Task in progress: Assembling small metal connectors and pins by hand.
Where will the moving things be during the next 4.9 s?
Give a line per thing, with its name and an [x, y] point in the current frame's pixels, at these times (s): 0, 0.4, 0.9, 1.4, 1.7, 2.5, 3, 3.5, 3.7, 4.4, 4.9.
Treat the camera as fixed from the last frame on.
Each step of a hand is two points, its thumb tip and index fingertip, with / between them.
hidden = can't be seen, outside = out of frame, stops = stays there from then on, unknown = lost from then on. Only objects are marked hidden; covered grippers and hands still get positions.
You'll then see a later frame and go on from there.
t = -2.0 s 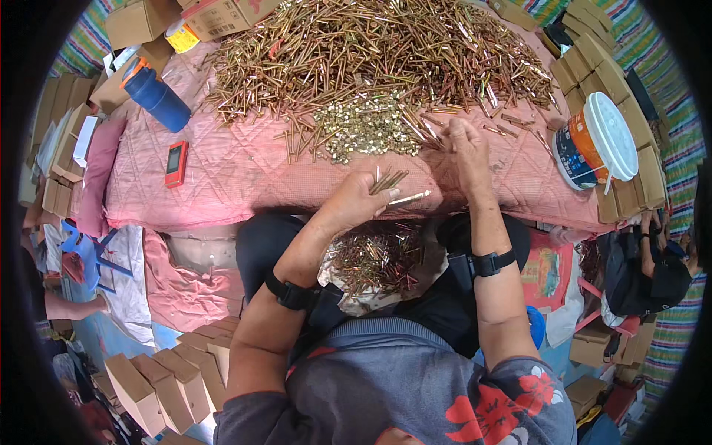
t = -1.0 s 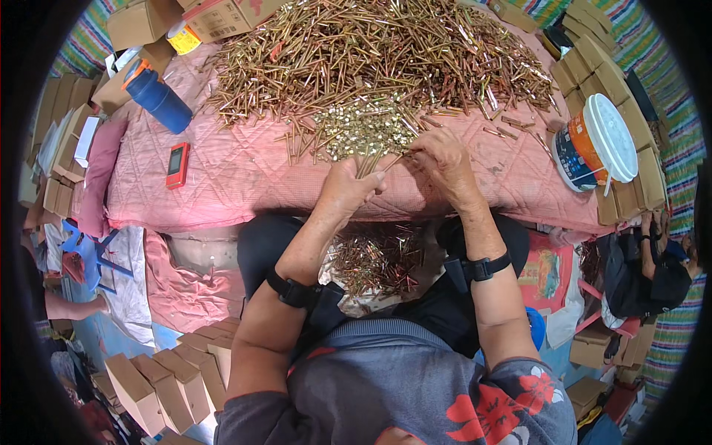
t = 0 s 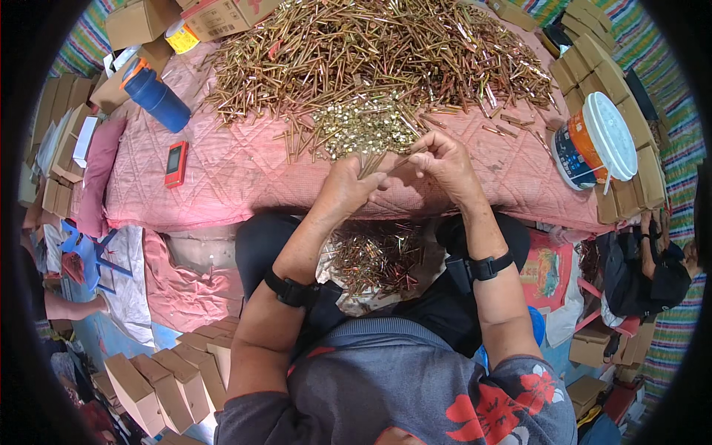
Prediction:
bunch of thin brass pins: [369, 165] [352, 152] [354, 155] [363, 162] [365, 163] [370, 164] [373, 167] [364, 161] [368, 162] stops
brass sleeve connector: [397, 161] [379, 152] [381, 156] [396, 160] [397, 163] [400, 168] [403, 175] hidden hidden hidden hidden
brass sleeve connector: hidden hidden hidden hidden hidden hidden hidden [431, 135] [428, 134] [416, 142] [410, 155]
left hand: [385, 176]/[385, 172] [372, 159]/[375, 157] [373, 160]/[374, 158] [385, 166]/[389, 164] [388, 169]/[393, 159] [388, 175]/[391, 168] [391, 179]/[394, 178] [379, 165]/[382, 170] [379, 171]/[383, 170] [382, 168]/[384, 167] [377, 178]/[378, 169]
right hand: [409, 160]/[412, 157] [426, 147]/[425, 147] [413, 155]/[413, 150] [413, 151]/[412, 145] [412, 153]/[409, 145] [410, 156]/[409, 154] [407, 163]/[412, 166] [441, 138]/[441, 133] [435, 142]/[438, 138] [434, 136]/[431, 134] [427, 143]/[427, 144]

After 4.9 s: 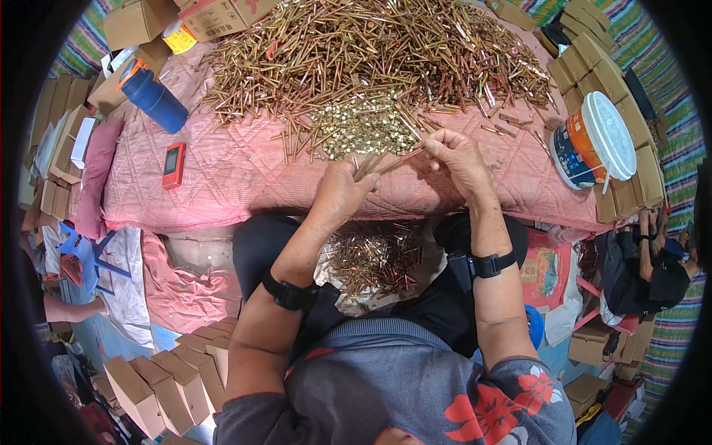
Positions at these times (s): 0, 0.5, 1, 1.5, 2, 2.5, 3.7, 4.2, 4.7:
bunch of thin brass pins: [366, 167] [367, 167] [361, 164] [352, 157] [358, 161] [362, 167] [367, 166] [366, 162] [370, 167]
brass sleeve connector: [409, 155] [409, 160] [391, 161] [380, 153] [386, 158] [392, 162] hidden hidden hidden
brass sleeve connector: hidden hidden hidden hidden hidden hidden [431, 132] [429, 130] [405, 147]
left hand: [376, 178]/[377, 169] [384, 179]/[386, 178] [381, 165]/[383, 165] [371, 159]/[374, 166] [377, 165]/[379, 165] [383, 170]/[389, 167] [384, 168]/[388, 174] [383, 169]/[383, 166] [389, 177]/[393, 171]
right hand: [427, 143]/[426, 144] [424, 146]/[425, 151] [407, 154]/[407, 157] [403, 157]/[403, 152] [408, 147]/[405, 144] [405, 154]/[402, 149] [439, 130]/[438, 133] [436, 134]/[438, 128] [414, 143]/[411, 143]

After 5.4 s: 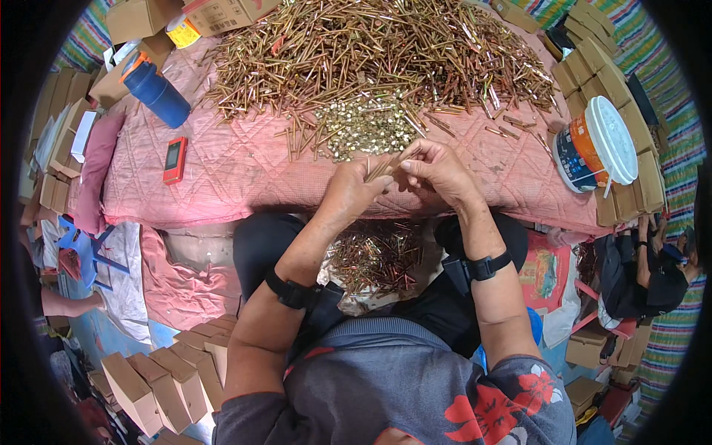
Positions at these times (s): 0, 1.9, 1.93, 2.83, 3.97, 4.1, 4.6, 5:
bunch of thin brass pins: [377, 168] [365, 163] [365, 163] [370, 165] [365, 151] [371, 159] [375, 163] [373, 165]
brass sleeve connector: hidden hidden hidden hidden [430, 128] [427, 131] [411, 140] [412, 140]
left hand: [390, 180]/[394, 172] [385, 166]/[385, 166] [385, 167]/[386, 166] [390, 173]/[395, 165] [377, 157]/[385, 156] [385, 168]/[388, 164] [396, 172]/[400, 170] [390, 178]/[397, 169]
right hand: [405, 161]/[403, 159] [407, 147]/[403, 142] [407, 147]/[403, 142] [410, 150]/[409, 153] [433, 133]/[433, 130] [432, 130]/[431, 129] [416, 138]/[414, 137] [420, 135]/[418, 135]

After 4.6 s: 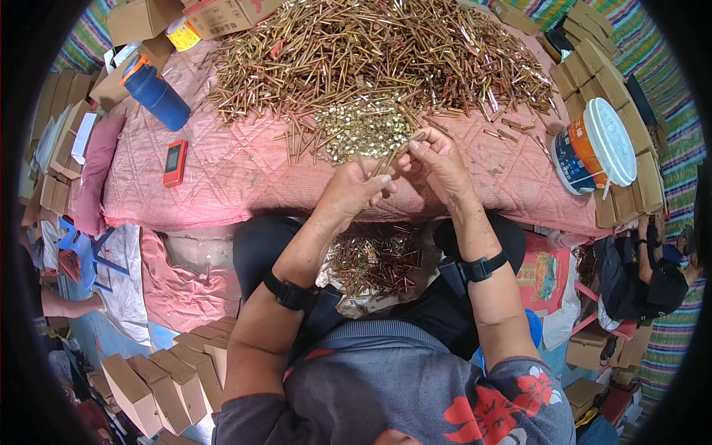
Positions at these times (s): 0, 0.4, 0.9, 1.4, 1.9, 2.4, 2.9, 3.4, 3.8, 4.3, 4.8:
bunch of thin brass pins: [374, 167] [371, 169] [370, 166] [356, 156] [362, 161] [365, 164] [367, 166] [367, 167] [369, 168] stops
brass sleeve connector: [409, 144] [410, 144] [391, 164] [383, 150] [390, 156] [398, 160] [399, 162] [400, 163] [401, 163] [401, 165] [401, 169]
left hand: [394, 175]/[399, 174] [389, 181]/[396, 173] [389, 172]/[390, 170] [376, 160]/[377, 162] [381, 165]/[383, 167] [387, 167]/[390, 170] [388, 170]/[392, 173] [388, 171]/[390, 174] [393, 175]/[392, 178] stops
right hand: [414, 142]/[413, 141] [418, 138]/[417, 138] [397, 167]/[397, 163] [426, 155]/[423, 146] [422, 155]/[421, 147] [421, 146]/[417, 142] [413, 152]/[410, 147] [412, 157]/[411, 151] [413, 156]/[410, 150] [414, 156]/[412, 150] [413, 161]/[413, 157]

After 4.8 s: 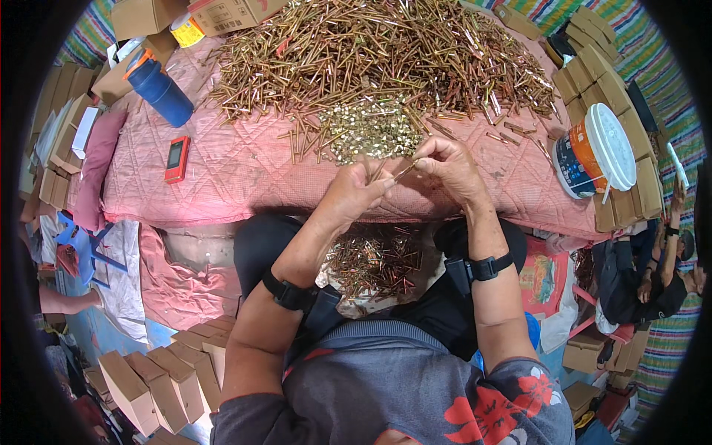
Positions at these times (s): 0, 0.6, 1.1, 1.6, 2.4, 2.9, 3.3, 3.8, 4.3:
brass sleeve connector: [405, 170] [406, 173] [415, 203] hidden hidden hidden hidden hidden hidden
brass sleeve connector: hidden hidden hidden hidden hidden hidden [418, 135] [417, 144] [403, 162]
left hand: [393, 180]/[393, 180] [398, 179]/[396, 183] [399, 181]/[400, 189] [381, 160]/[393, 162] [397, 174]/[400, 176] [382, 165]/[384, 167] [383, 168]/[386, 168] [390, 172]/[393, 168] [393, 176]/[396, 170]
right hand: [417, 162]/[416, 158] [412, 159]/[415, 161] [438, 137]/[437, 137] [433, 130]/[430, 118] [416, 158]/[413, 159] [434, 131]/[434, 125] [421, 138]/[421, 131] [427, 139]/[427, 137] [415, 151]/[413, 152]

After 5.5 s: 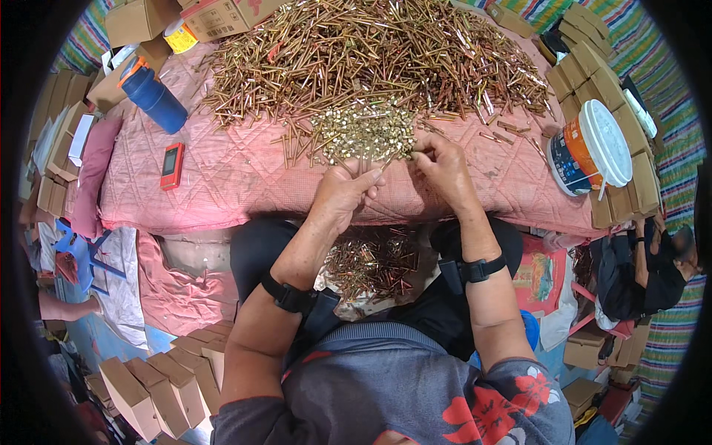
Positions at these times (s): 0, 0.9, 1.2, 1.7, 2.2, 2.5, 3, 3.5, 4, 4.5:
brass sleeve connector: [388, 162] [395, 164] [394, 165] [396, 164] [397, 171] [397, 175] [395, 174] [396, 174] [397, 179] hidden
left hand: [377, 170]/[379, 169] [381, 173]/[385, 169] [381, 174]/[386, 169] [380, 172]/[386, 168] [383, 177]/[389, 172] [383, 180]/[388, 181] [382, 179]/[385, 179] [383, 179]/[386, 178] [386, 183]/[390, 186] [383, 179]/[386, 177]
right hand: [414, 158]/[416, 151] [413, 154]/[407, 148] [410, 154]/[405, 148] [410, 157]/[405, 150] [411, 164]/[406, 159] [411, 168]/[408, 163] [408, 166]/[407, 165] [401, 158]/[406, 163] [405, 166]/[409, 170] [438, 135]/[439, 128]

